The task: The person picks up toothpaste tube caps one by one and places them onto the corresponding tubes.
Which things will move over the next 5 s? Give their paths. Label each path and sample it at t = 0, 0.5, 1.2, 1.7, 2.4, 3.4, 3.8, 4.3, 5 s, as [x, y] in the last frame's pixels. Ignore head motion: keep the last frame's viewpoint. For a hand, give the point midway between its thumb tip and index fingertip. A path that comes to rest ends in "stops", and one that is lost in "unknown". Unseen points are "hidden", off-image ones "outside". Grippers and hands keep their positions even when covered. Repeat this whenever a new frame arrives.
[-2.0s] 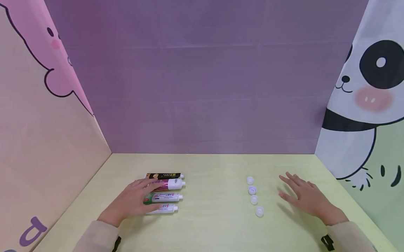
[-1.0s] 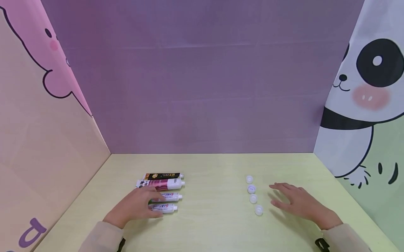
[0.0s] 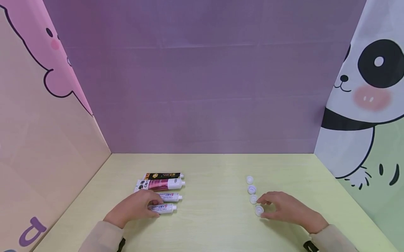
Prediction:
green and white toothpaste tube: [159, 209] [160, 207] [162, 204] [166, 201] [177, 199] [191, 199] [196, 199] [200, 200] [204, 201]
white toothpaste cap: [259, 211] [259, 210] [260, 210] [259, 205] [253, 200] [240, 198] [236, 199] [229, 199] [224, 201]
left hand: [157, 209] [158, 206] [160, 203] [164, 201] [174, 200] [189, 200] [193, 200] [198, 201] [201, 201]
right hand: [252, 208] [251, 209] [251, 209] [251, 203] [246, 199] [234, 197] [230, 198] [223, 198] [219, 201]

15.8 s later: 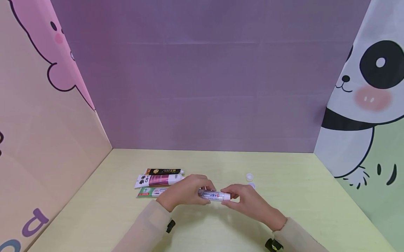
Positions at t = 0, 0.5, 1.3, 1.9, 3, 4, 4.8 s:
green and white toothpaste tube: [208, 195] [209, 193] [209, 198] [211, 207] stops
green and white toothpaste tube: [153, 192] [153, 192] [153, 192] [153, 192] [153, 192] [153, 192] [166, 191]
white toothpaste cap: [227, 197] [230, 194] [233, 198] [233, 208] stops
left hand: [207, 197] [207, 194] [194, 198] [195, 206] [193, 204] [169, 193] [165, 191]
right hand: [215, 197] [219, 193] [222, 198] [223, 208] [225, 204] [239, 194] [244, 193]

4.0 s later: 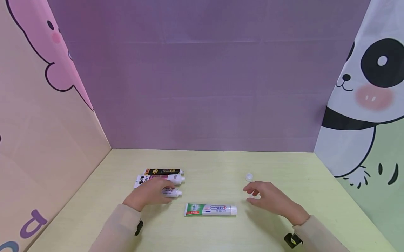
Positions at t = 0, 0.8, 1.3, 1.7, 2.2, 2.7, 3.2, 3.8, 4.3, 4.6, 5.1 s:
green and white toothpaste tube: [167, 193] [164, 193] [164, 190] [166, 188] [172, 185] [178, 185] [187, 190] [200, 193] [204, 192] [206, 192] [207, 192]
white toothpaste cap: hidden [254, 195] [254, 195] [253, 196] [252, 195] [249, 193] [245, 192] [238, 190] [235, 190] [232, 189] [231, 191]
left hand: [168, 194] [165, 192] [168, 187] [169, 185] [173, 184] [180, 184] [190, 187] [201, 190] [207, 190] stops
right hand: [239, 194] [244, 193] [244, 194] [244, 195] [245, 194] [241, 192] [236, 190] [230, 189] [228, 190] stops

